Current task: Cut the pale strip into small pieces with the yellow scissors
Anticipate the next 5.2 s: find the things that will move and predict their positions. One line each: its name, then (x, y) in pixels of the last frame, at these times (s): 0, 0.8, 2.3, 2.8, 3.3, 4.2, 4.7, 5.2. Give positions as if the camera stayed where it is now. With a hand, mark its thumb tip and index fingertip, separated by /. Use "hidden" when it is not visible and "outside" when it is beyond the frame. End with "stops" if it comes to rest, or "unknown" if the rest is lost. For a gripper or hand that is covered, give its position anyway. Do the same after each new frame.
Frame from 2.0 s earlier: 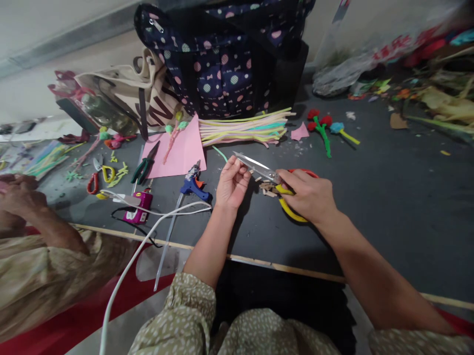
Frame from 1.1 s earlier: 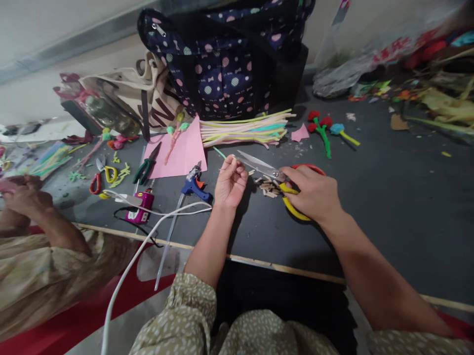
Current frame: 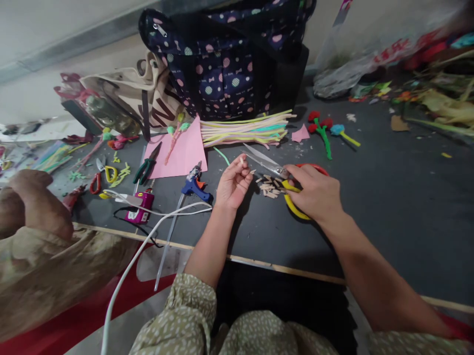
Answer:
left hand: (244, 163)/(243, 157) (239, 161)/(236, 149) (240, 162)/(239, 157) stops

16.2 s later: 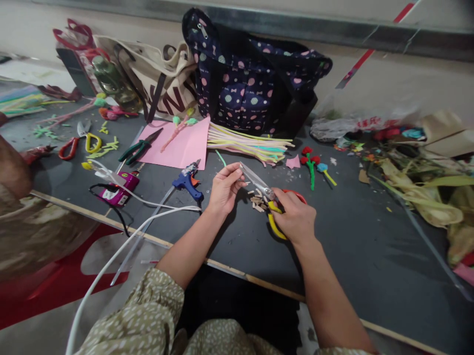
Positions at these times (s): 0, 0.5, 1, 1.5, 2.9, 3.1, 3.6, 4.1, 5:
scissors with yellow and red handles: (272, 198) (271, 199) (287, 190) (294, 185) (297, 186) (295, 187) (292, 187) (290, 188) (280, 193)
small pale strip: (241, 166) (241, 167) (240, 168) (247, 184) (249, 187) (247, 181) (250, 190) (251, 192) (245, 168)
left hand: (244, 171)/(240, 165) (244, 170)/(239, 167) (243, 170)/(241, 165) (247, 187)/(250, 182) (238, 188)/(249, 190) (234, 184)/(246, 182) (247, 190)/(249, 191) (250, 192)/(249, 194) (247, 170)/(244, 165)
right hand: (277, 201)/(272, 190) (277, 202)/(271, 193) (290, 199)/(289, 187) (293, 197)/(293, 186) (292, 196)/(293, 186) (293, 196)/(293, 185) (290, 196)/(291, 184) (288, 197)/(289, 185) (281, 202)/(278, 187)

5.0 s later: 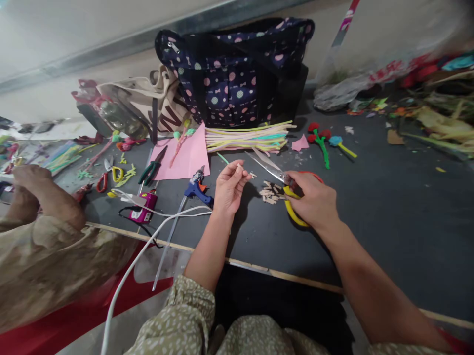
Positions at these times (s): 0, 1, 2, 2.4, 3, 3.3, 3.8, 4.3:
scissors with yellow and red handles: (287, 181) (281, 186) stops

